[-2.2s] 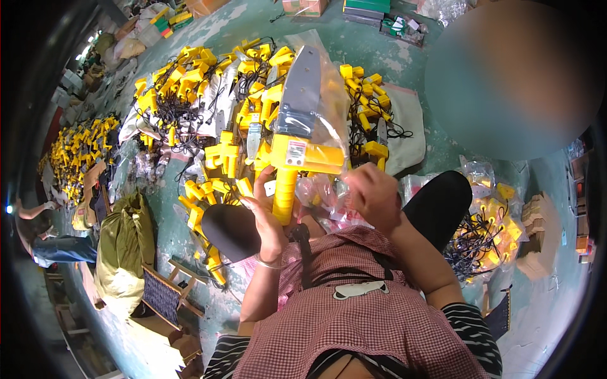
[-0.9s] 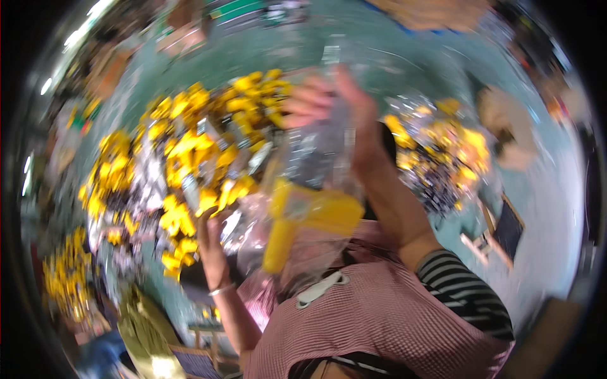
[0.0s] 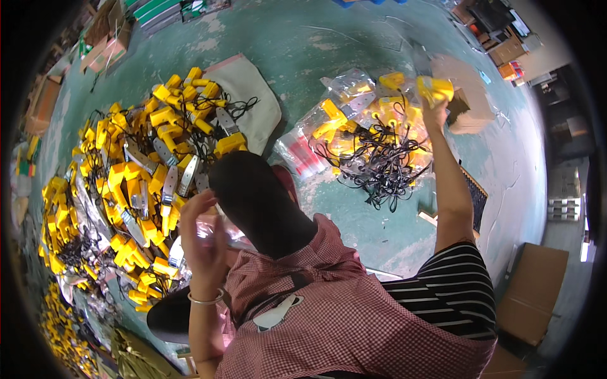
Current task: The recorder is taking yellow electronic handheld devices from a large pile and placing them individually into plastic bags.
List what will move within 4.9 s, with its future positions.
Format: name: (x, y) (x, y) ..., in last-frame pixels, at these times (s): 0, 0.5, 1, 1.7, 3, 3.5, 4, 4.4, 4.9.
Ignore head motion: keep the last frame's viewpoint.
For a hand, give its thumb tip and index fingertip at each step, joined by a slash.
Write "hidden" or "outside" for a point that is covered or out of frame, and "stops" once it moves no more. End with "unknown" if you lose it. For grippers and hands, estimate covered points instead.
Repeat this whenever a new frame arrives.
yellow handheld device with metal blade: (433, 89) (425, 114) (422, 122) stops
clear plastic bag: (432, 81) (420, 110) (419, 116) stops
yellow handheld device with metal blade: hidden hidden hidden hidden (167, 314) (121, 320) (181, 271) (164, 251) (138, 274)
clear plastic bag: hidden (205, 227) (239, 204) (229, 217) (211, 187) (195, 179) (141, 216) (149, 223) (149, 263)
left hand: (219, 220)/(208, 196) (208, 230)/(208, 229) (248, 217)/(244, 216) (218, 233)/(216, 236) (178, 311)/(186, 320) (143, 331)/(143, 326) (201, 306)/(183, 293) (183, 301)/(178, 285) (163, 342)/(155, 301)
right hand: (417, 98)/(442, 97) (417, 124)/(431, 129) (252, 194)/(251, 180) (236, 198)/(245, 198) (232, 168)/(230, 161) (197, 132)/(201, 129) (159, 233)/(150, 231) (203, 293)/(186, 297) (241, 313)/(235, 312)

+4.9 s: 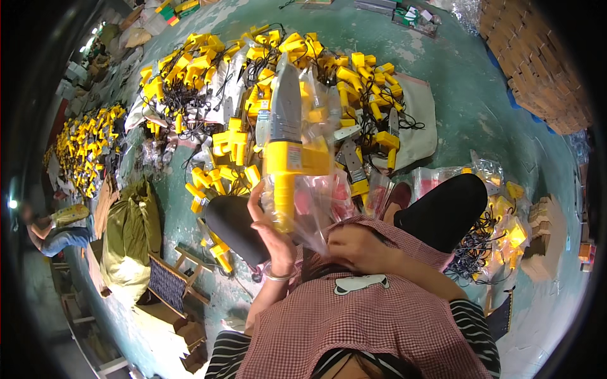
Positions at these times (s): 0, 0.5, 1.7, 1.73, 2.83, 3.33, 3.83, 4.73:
yellow handheld device with metal blade: (287, 154) (358, 193) (516, 249) (515, 249) hidden hidden hidden (507, 222)
clear plastic bag: (305, 156) (359, 197) (514, 242) (514, 241) hidden hidden hidden (508, 215)
yellow handheld device with metal blade: hidden hidden hidden hidden hidden hidden (188, 181) (333, 148)
clear plastic bag: hidden hidden hidden hidden (316, 178) (324, 183) (355, 162) (352, 211)
left hand: (249, 223)/(266, 188) (263, 205)/(263, 203) (220, 146)/(217, 131) (202, 167)/(198, 155) (284, 193)/(280, 187) (240, 200)/(234, 197) (196, 176)/(203, 181) (342, 193)/(330, 179)
right hand: (334, 258)/(332, 254) (461, 91)/(449, 113) (424, 140)/(422, 142) (416, 141)/(414, 143) (330, 169)/(329, 159) (329, 178)/(328, 174) (372, 156)/(369, 157) (350, 196)/(354, 188)

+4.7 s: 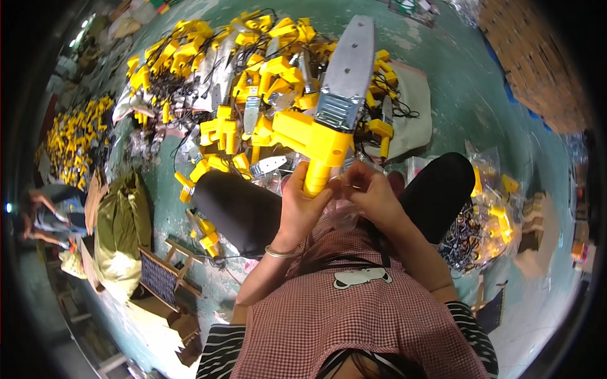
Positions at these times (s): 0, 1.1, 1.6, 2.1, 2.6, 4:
yellow handheld device with metal blade: (324, 137) (338, 156) (326, 152) (304, 146) (288, 142) (525, 190)
clear plastic bag: (343, 204) (359, 104) (344, 92) (325, 108) (306, 152) (523, 184)
left hand: (334, 186)/(321, 170) (308, 188)/(323, 179) (274, 183)/(316, 183) (263, 185)/(283, 161) (224, 190)/(262, 169) (434, 249)/(462, 221)
right hand: (342, 188)/(346, 180) (373, 182)/(374, 167) (365, 168)/(368, 169) (343, 183)/(348, 181) (346, 230)/(340, 229) (479, 194)/(481, 176)

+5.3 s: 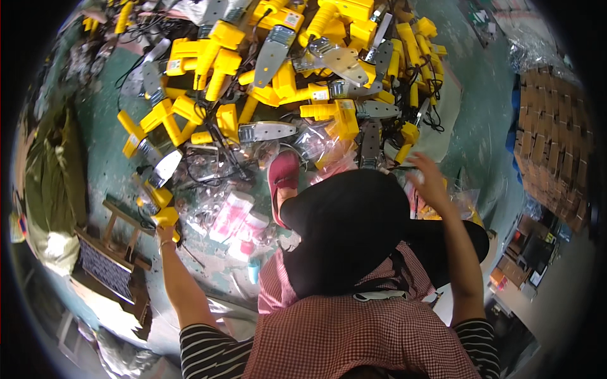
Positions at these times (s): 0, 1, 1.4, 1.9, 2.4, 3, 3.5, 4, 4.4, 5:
yellow handheld device with metal blade: (165, 216) (163, 192) (156, 166) (186, 178) (259, 109) hidden hidden (345, 156) (278, 125) (411, 263)
clear plastic bag: hidden (293, 135) (299, 133) (386, 152) (510, 234) (478, 175) (478, 180) (474, 184) (509, 242) (497, 254)
left hand: (177, 218)/(170, 216) (158, 194)/(146, 188) (159, 183)/(153, 176) (203, 201)/(190, 188) (260, 151)/(249, 117) (493, 183)/(474, 181) (458, 160)/(447, 151) (403, 168)/(396, 147) (283, 145)/(270, 138) (373, 275)/(376, 257)
right hand: (413, 177)/(413, 161) (329, 141)/(324, 132) (340, 143)/(337, 138) (468, 162)/(460, 149) (502, 175)/(497, 163) (468, 159)/(460, 152) (486, 172)/(487, 168) (494, 175)/(499, 171) (508, 185)/(506, 179) (510, 199)/(509, 190)

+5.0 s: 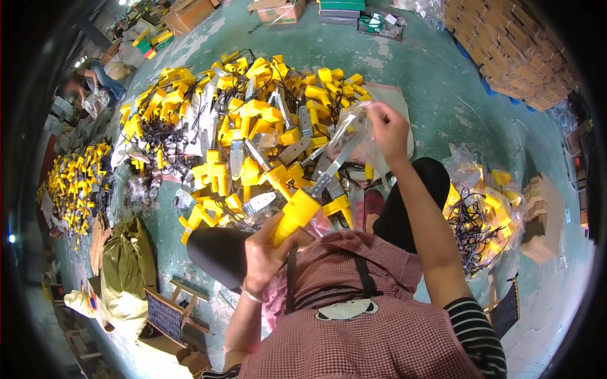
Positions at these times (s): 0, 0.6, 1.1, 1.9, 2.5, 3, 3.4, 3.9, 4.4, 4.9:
yellow handheld device with metal blade: (303, 206) (312, 184) (269, 176) (328, 225) (417, 124) (513, 206) (493, 186) stops
clear plastic bag: (353, 142) (334, 151) (291, 170) (324, 229) (425, 127) (513, 197) (490, 179) stops
stack of red-printed plastic bags: hidden hidden hidden hidden hidden (340, 208) (311, 222) (315, 223) (299, 190) (330, 183)
left hand: (294, 234)/(283, 217) (279, 219)/(293, 208) (233, 227)/(256, 203) (252, 193)/(256, 184) (396, 200)/(390, 160) (323, 208)/(325, 198) (304, 225)/(301, 219) (314, 218)/(312, 217) (262, 183)/(276, 175) (294, 192)/(305, 184)
right hand: (370, 110)/(368, 106) (312, 240)/(302, 232) (321, 259)/(316, 257) (440, 101)/(429, 132) (396, 205)/(415, 165) (502, 214)/(507, 214) (491, 158)/(499, 149) (358, 191)/(357, 182) (366, 161)/(328, 178) (347, 190)/(343, 186)

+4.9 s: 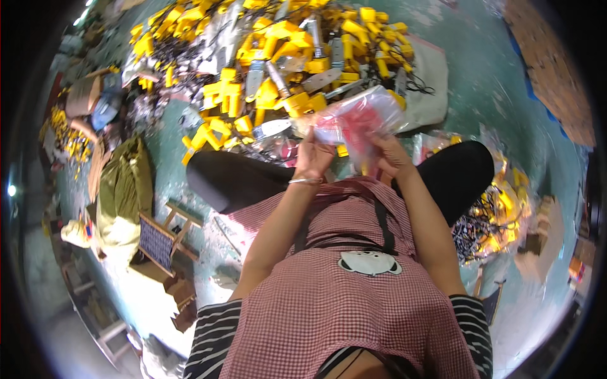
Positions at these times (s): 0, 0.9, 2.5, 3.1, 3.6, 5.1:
yellow handheld device with metal blade: (296, 102) (296, 102) (348, 162) (351, 172) (365, 108) (327, 99)
clear plastic bag: hidden (341, 139) (374, 47) (407, 86) (422, 80) (370, 52)
stack of red-printed plastic bags: (353, 121) (345, 163) hidden hidden hidden hidden
left hand: (311, 123)/(324, 117) (322, 148)/(315, 146) (333, 180)/(334, 168) (325, 210)/(329, 189) (336, 139)/(348, 137) (268, 142)/(291, 118)
right hand: (371, 134)/(367, 129) (354, 144)/(353, 146) (411, 65)/(388, 54) (484, 87)/(471, 84) (395, 141)/(393, 121) (349, 140)/(359, 120)

